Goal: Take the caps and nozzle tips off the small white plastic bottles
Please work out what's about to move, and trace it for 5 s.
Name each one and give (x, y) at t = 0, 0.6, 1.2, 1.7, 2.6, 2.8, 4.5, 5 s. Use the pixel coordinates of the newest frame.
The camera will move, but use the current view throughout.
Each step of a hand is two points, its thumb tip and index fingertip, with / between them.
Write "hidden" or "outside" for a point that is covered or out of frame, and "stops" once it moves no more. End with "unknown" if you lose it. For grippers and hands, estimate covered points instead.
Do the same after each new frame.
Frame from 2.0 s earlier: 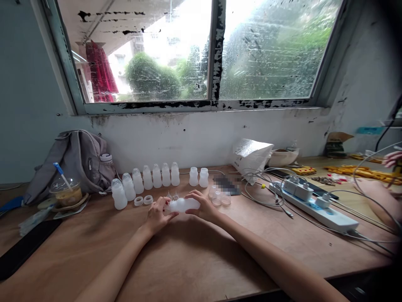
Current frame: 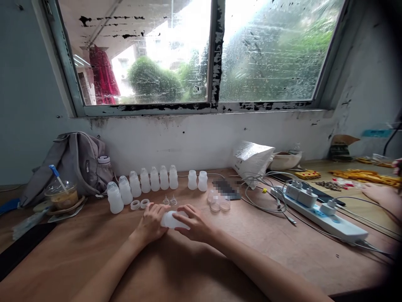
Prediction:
small white plastic bottle: (176, 219) (175, 224) (183, 206) (170, 216) (165, 215) (166, 218) (175, 219) (174, 217)
white collar with nozzle tip: (162, 219) (170, 204) (176, 191) (178, 199) (178, 203) (181, 207) (175, 202) (173, 202)
clear plastic cap: (215, 204) (215, 204) (215, 204) (215, 204) (199, 193) (191, 203) (175, 199) (174, 198)
left hand: (167, 223)/(171, 210) (162, 221)/(165, 221) (166, 206)/(166, 198) (171, 209)/(170, 205) (167, 208)/(168, 206) (169, 211)/(170, 208) (179, 222)/(179, 209) (178, 226)/(177, 212)
right hand: (178, 228)/(173, 216) (173, 229)/(177, 223) (190, 200)/(180, 204) (185, 207)/(183, 208) (205, 188)/(204, 192) (198, 197)/(198, 201) (177, 212)/(176, 196) (176, 223)/(178, 216)

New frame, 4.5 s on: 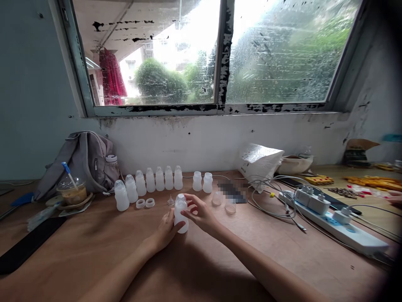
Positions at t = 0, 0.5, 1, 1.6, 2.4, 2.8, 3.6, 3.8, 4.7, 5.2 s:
small white plastic bottle: (181, 219) (180, 217) (192, 192) (188, 182) stops
white collar with nozzle tip: (181, 201) (179, 202) (192, 180) (188, 172) stops
clear plastic cap: (181, 199) (180, 198) (192, 178) (188, 170) stops
white screw collar ring: (150, 202) (150, 202) (150, 202) (150, 202) (155, 206) (164, 206) (167, 217) (166, 218) (169, 214) (175, 208)
clear nozzle tip: (178, 200) (178, 200) (178, 200) (178, 200) (178, 200) (177, 206) (170, 215) (168, 217) (169, 213) (174, 206)
left hand: (184, 222)/(184, 210) (183, 226)/(182, 212) (157, 208)/(154, 198) (156, 208)/(153, 200) (158, 209)/(157, 207) (166, 207)/(165, 207) (173, 223)/(171, 213) (173, 222)/(170, 214) (166, 203)/(168, 205) (172, 213)/(174, 206)
right hand: (183, 212)/(181, 197) (181, 222)/(183, 216) (193, 197)/(195, 197) (188, 187)/(193, 191) (185, 198)/(183, 198) (181, 207)/(180, 205) (177, 212)/(172, 212) (177, 212)/(172, 212) (174, 212)/(171, 208) (177, 207)/(176, 205)

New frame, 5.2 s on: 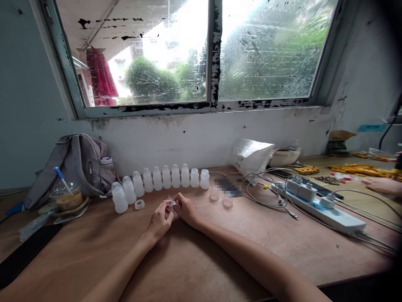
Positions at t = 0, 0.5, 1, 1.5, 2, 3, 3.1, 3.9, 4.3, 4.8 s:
small white plastic bottle: (195, 179) (195, 179) (195, 179) (194, 180) (202, 202) (189, 213) (188, 213) (190, 210) stops
white screw collar ring: (175, 206) (175, 203) (169, 204) (168, 204) (174, 206) (177, 211) (176, 211) (177, 209) (178, 214) (178, 210)
clear nozzle tip: (173, 204) (172, 201) (166, 203) (164, 204) (170, 206) (172, 210) (172, 211) (172, 209) (173, 216) (173, 211)
left hand: (172, 211)/(174, 203) (171, 205)/(171, 201) (167, 202)/(166, 202) (164, 201)/(164, 200) (170, 204)/(173, 209) (174, 206)/(174, 209) (173, 205)/(174, 209) (174, 209)/(174, 205) (171, 205)/(174, 205) (179, 216)/(177, 213)
right hand: (176, 205)/(175, 202) (176, 202)/(176, 199) (184, 192)/(182, 183) (197, 179)/(197, 177) (199, 194)/(201, 184) (190, 220)/(186, 204) (189, 220)/(187, 207) (190, 216)/(187, 202) (191, 217)/(187, 203) (194, 216)/(187, 202)

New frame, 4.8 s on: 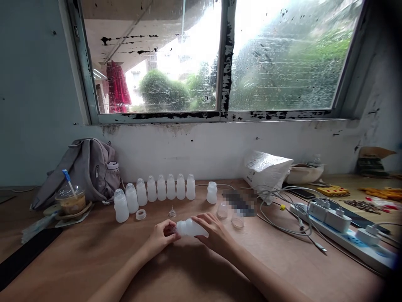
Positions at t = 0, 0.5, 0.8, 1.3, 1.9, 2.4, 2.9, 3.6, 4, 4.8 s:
small white plastic bottle: (196, 228) (196, 229) (196, 229) (195, 230) (194, 233) (192, 232) (177, 233) (172, 229) (171, 230) (175, 231)
white screw collar ring: (180, 227) (182, 227) (182, 227) (181, 228) (179, 229) (181, 216) (183, 213) (186, 220) (188, 224) (192, 224)
clear nozzle tip: (175, 227) (176, 227) (176, 227) (176, 227) (173, 228) (175, 210) (184, 205) (192, 217) (194, 222) (198, 222)
clear plastic cap: (237, 222) (237, 222) (237, 222) (237, 222) (237, 222) (237, 222) (237, 222) (200, 215) (195, 222) (197, 223)
left hand: (182, 235)/(179, 230) (176, 222)/(178, 227) (174, 220)/(175, 218) (175, 221)/(177, 225) (182, 230)/(182, 228) (182, 230)/(183, 218) (182, 228)/(182, 220) (177, 225)/(176, 221) (178, 226)/(178, 223) (182, 230)/(179, 227)
right hand: (198, 236)/(192, 219) (199, 235)/(192, 219) (197, 235)/(191, 219) (197, 236)/(190, 220) (194, 242)/(189, 222) (191, 231)/(188, 229) (229, 203)/(229, 203) (209, 214)/(204, 209) (203, 222)/(199, 216) (201, 223)/(196, 217)

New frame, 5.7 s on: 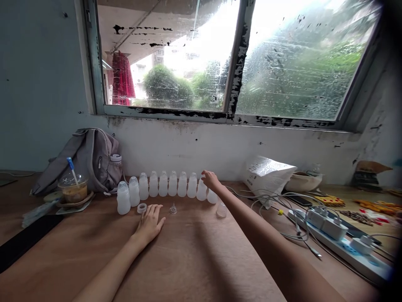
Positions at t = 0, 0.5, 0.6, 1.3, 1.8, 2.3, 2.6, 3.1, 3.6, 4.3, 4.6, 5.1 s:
white screw collar ring: (142, 208) (142, 208) (145, 210) (170, 224) (181, 222) (182, 233) (183, 233) (185, 233) (190, 226) (192, 226) (189, 233) (180, 215)
clear nozzle tip: (173, 209) (173, 209) (173, 209) (184, 230) (184, 232) (182, 233) (183, 232) (185, 232) (189, 227) (189, 228) (186, 233) (175, 217)
left hand: (163, 217)/(163, 207) (156, 215)/(152, 203) (155, 214)/(149, 202) (172, 225)/(173, 215) (184, 229)/(180, 212) (186, 241)/(183, 231) (186, 241)/(185, 223) (186, 226)/(187, 228) (186, 234)/(191, 223) (190, 229)/(189, 219) (189, 228)/(188, 225) (177, 215)/(175, 216)
right hand: (203, 178)/(201, 175) (182, 203)/(179, 202) (174, 211)/(174, 207) (187, 232)/(184, 227) (188, 232)/(186, 230) (192, 230)/(188, 229) (193, 231)/(188, 229) (189, 233)/(187, 230) (192, 228)/(192, 223) (195, 227)/(194, 224) (191, 230)/(189, 228) (210, 201)/(210, 191)

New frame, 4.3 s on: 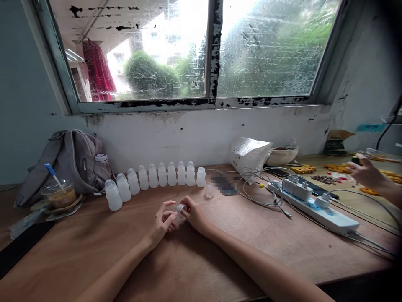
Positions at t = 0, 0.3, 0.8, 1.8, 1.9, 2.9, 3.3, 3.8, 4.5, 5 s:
small white plastic bottle: (201, 177) (201, 177) (201, 178) (188, 203) (183, 211) (184, 214) (186, 210) (185, 212) stops
white screw collar ring: (180, 210) (178, 217) (168, 202) (168, 208) (168, 207) (170, 213) (173, 209) (172, 211) stops
clear nozzle tip: (178, 212) (175, 217) (164, 205) (165, 209) (164, 209) (165, 213) (168, 209) (167, 211) stops
left hand: (176, 212)/(176, 205) (176, 212)/(176, 210) (165, 203)/(164, 204) (164, 203)/(166, 206) (164, 203)/(166, 207) (167, 208)/(165, 217) (168, 208)/(170, 207) (169, 214)/(169, 201) (168, 206)/(168, 207) (173, 212)/(173, 210)
right hand: (183, 211)/(182, 208) (180, 214)/(178, 212) (196, 185)/(196, 176) (183, 214)/(184, 199) (181, 219)/(180, 204) (187, 220)/(180, 204) (189, 216)/(182, 201) (188, 217)/(181, 202) (188, 218)/(180, 203) (187, 221)/(181, 206)

